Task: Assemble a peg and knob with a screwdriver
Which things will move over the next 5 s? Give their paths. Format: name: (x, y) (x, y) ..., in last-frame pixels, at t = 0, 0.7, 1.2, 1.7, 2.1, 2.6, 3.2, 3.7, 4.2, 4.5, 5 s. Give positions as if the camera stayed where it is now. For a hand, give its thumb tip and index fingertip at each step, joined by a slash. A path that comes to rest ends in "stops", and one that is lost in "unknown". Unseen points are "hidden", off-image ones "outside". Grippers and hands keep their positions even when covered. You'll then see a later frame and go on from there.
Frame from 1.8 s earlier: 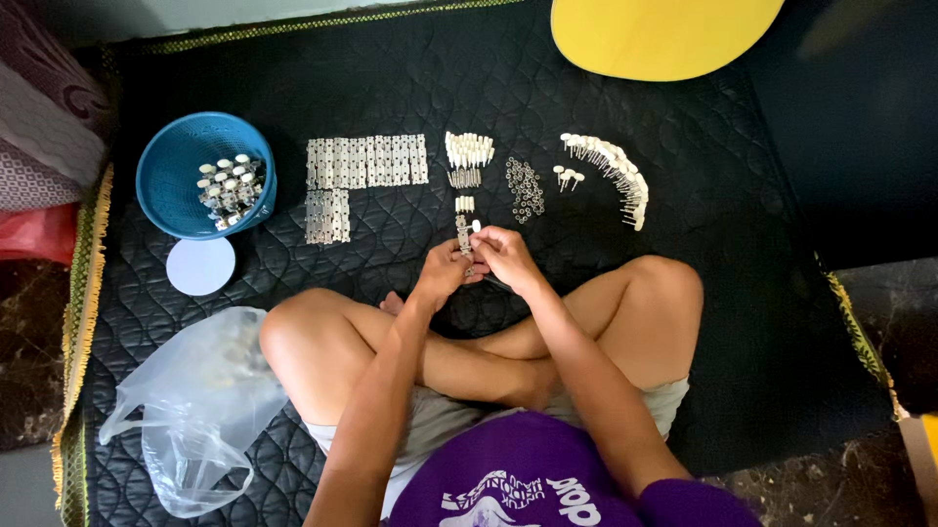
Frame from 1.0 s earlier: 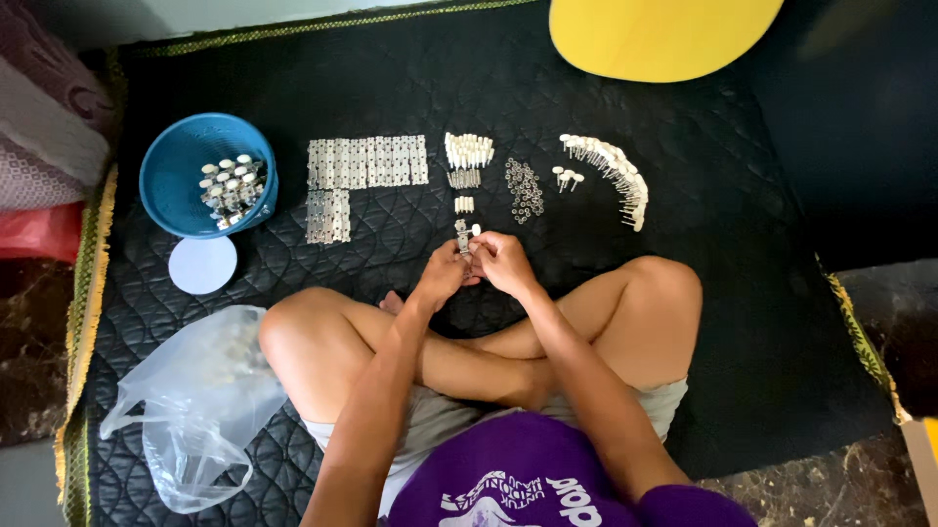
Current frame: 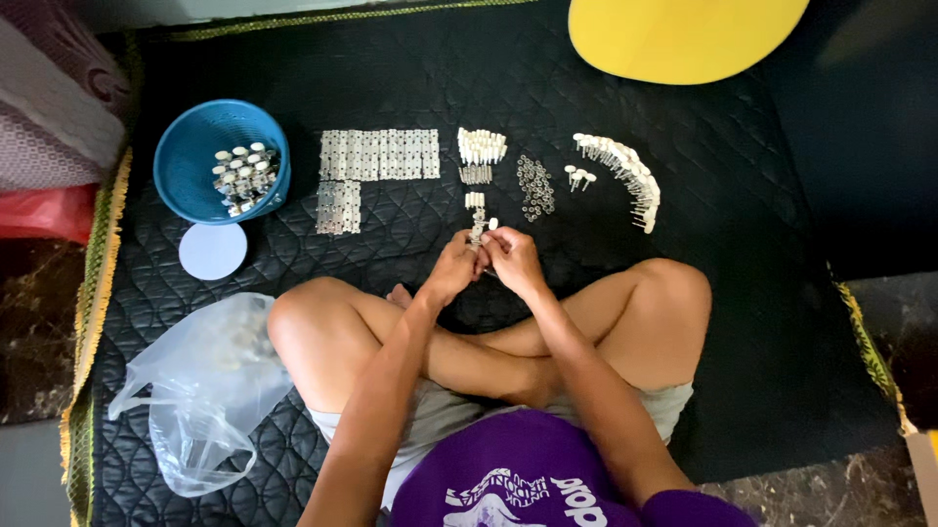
small metal gear: hidden hidden hidden hidden (530, 225) (495, 225) (474, 232) (472, 233) (476, 236) (476, 237) hidden
right hand: (481, 240)/(479, 238) (532, 227)/(531, 220) (529, 227)/(529, 218) (530, 226)/(532, 224) (530, 225)/(535, 224) (497, 225)/(498, 222) (477, 233)/(476, 231) stops

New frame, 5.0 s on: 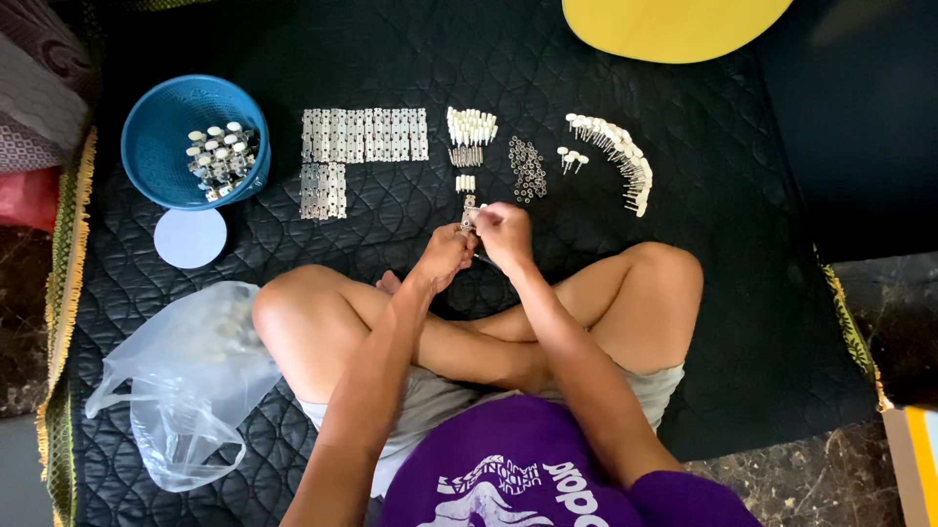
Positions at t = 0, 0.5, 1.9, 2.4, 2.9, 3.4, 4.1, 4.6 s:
black-handled screwdriver: (481, 258) (485, 262) (468, 239) (470, 237) (474, 237) (472, 238) (476, 248) (481, 246)
left hand: (466, 238)/(476, 243) (461, 235)/(473, 236) (456, 235)/(471, 237) (457, 237)/(469, 237) (460, 240)/(468, 230) (454, 236)/(468, 234) (454, 225)/(445, 207) (456, 228)/(442, 206)
right hand: (476, 216)/(473, 215) (487, 271)/(490, 257) (495, 229)/(485, 221) (496, 229)/(489, 223) (499, 229)/(494, 219) (496, 230)/(490, 221) (485, 236)/(491, 229) (489, 238)/(494, 236)

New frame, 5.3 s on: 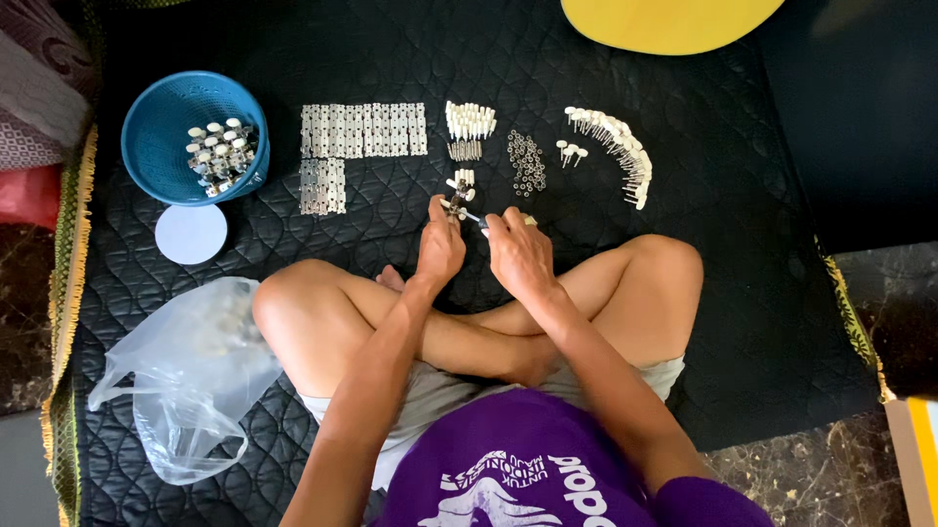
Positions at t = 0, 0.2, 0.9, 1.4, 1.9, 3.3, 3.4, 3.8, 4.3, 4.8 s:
left hand: (457, 222)/(437, 193) (458, 222)/(438, 195) (456, 220)/(447, 216) (456, 226)/(454, 209) (453, 221)/(441, 195) stops

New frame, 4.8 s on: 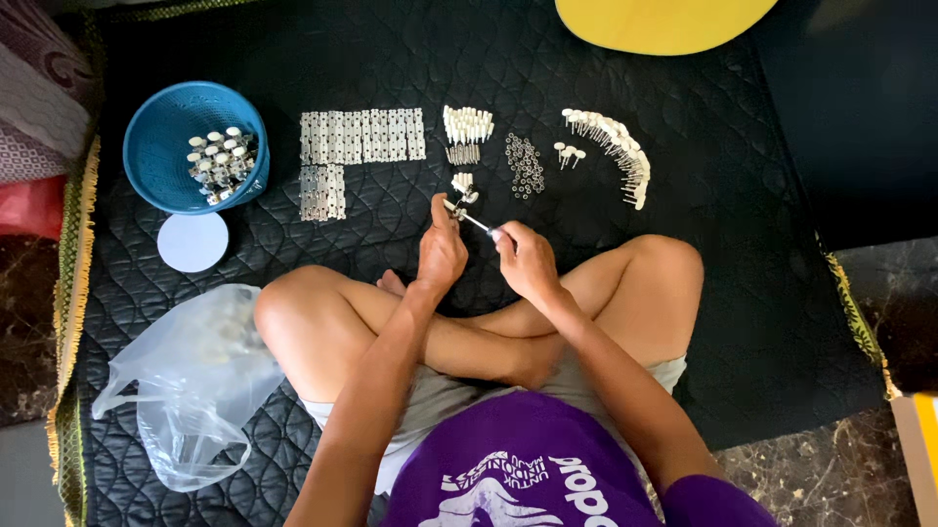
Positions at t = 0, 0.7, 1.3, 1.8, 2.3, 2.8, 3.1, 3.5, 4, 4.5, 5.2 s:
metal tuner plate with white knobs: (457, 208) (459, 208) (461, 209) (462, 208) (462, 209) (465, 209) (464, 209) (466, 209) (446, 205) (473, 228) (476, 229)
black-handled screwdriver: (492, 231) (495, 232) (495, 237) (493, 237) (494, 238) (496, 237) (492, 237) (492, 244) (498, 258) hidden hidden
left hand: (457, 225)/(439, 192) (459, 227)/(445, 192) (463, 228)/(447, 193) (461, 229)/(448, 194) (463, 231)/(447, 193) (465, 228)/(449, 194) (462, 228)/(448, 195) (464, 229)/(452, 194) (449, 220)/(453, 198) (468, 226)/(481, 230) (473, 229)/(483, 229)
right hand: (496, 237)/(497, 239) (495, 235)/(498, 232) (489, 246)/(508, 229) (490, 247)/(500, 235) (490, 245)/(498, 238) (493, 243)/(497, 238) (498, 235)/(490, 249) (494, 235)/(483, 255) (501, 268)/(506, 260) (490, 249)/(484, 235) (491, 241)/(489, 242)

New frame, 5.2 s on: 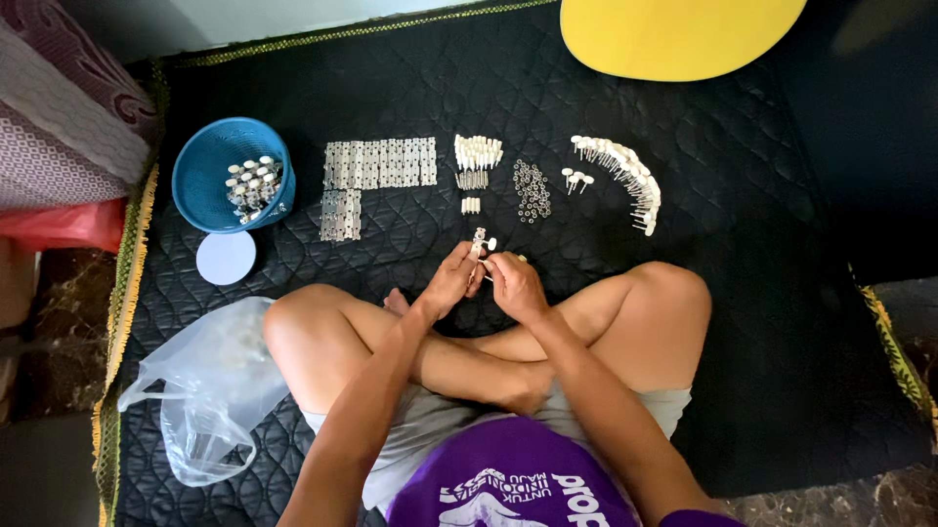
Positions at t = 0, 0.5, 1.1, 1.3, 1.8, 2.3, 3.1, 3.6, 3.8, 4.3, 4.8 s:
metal tuner plate with white knobs: (476, 253) (479, 259) (480, 260) (479, 258) (471, 247) (449, 237) (468, 240) stops
tuning peg with white knob: (588, 183) (588, 183) (588, 183) (588, 183) hidden hidden (503, 241) (483, 261) stops
left hand: (474, 253)/(484, 253) (483, 260)/(487, 257) (486, 262)/(486, 262) (486, 260)/(487, 259) (472, 243)/(479, 239) (453, 237)/(452, 229) (472, 244)/(474, 222) (474, 251)/(480, 230) (473, 252)/(480, 233) (475, 257)/(479, 239) (479, 260)/(478, 236)
right hand: (490, 265)/(489, 266) (496, 261)/(495, 266) (499, 261)/(497, 272) (493, 259)/(492, 267) (577, 194)/(581, 185) (580, 190)/(589, 176) (504, 243)/(500, 236) (485, 262)/(473, 255) (488, 263)/(474, 257) (484, 266)/(475, 265) (489, 271)/(488, 258)

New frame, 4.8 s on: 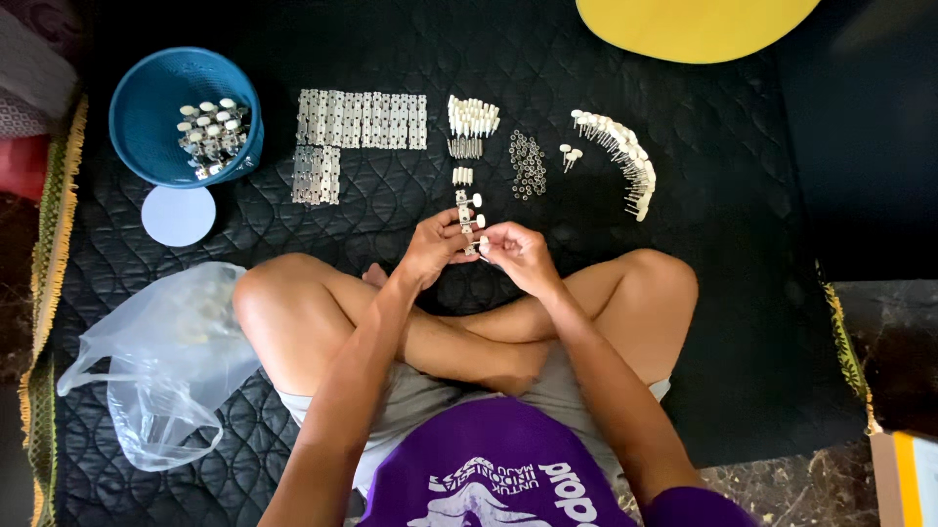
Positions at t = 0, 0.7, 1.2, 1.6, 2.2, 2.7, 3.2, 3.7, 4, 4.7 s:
metal tuner plate with white knobs: (466, 222) (467, 222) (471, 225) (466, 223) (467, 223) (467, 222) (467, 227) (465, 227) (452, 214) (434, 193)
tuning peg with white knob: (482, 243) (484, 243) (483, 246) (483, 244) (480, 245) (482, 242) (483, 246) (480, 248) (473, 229) (458, 203)
left hand: (473, 238)/(473, 212) (474, 239)/(475, 212) (476, 242)/(475, 214) (472, 239)/(473, 213) (474, 240)/(474, 213) (473, 236)/(473, 212) (477, 243)/(475, 220) (472, 247)/(473, 223) (467, 229)/(459, 207) (449, 201)/(438, 183)
right hand: (483, 250)/(483, 236) (482, 249)/(482, 233) (485, 243)/(481, 245) (478, 249)/(478, 234) (485, 242)/(478, 248) (481, 246)/(479, 242) (485, 242)/(480, 244) (480, 247)/(475, 248) (495, 211)/(487, 213) (473, 187)/(478, 174)

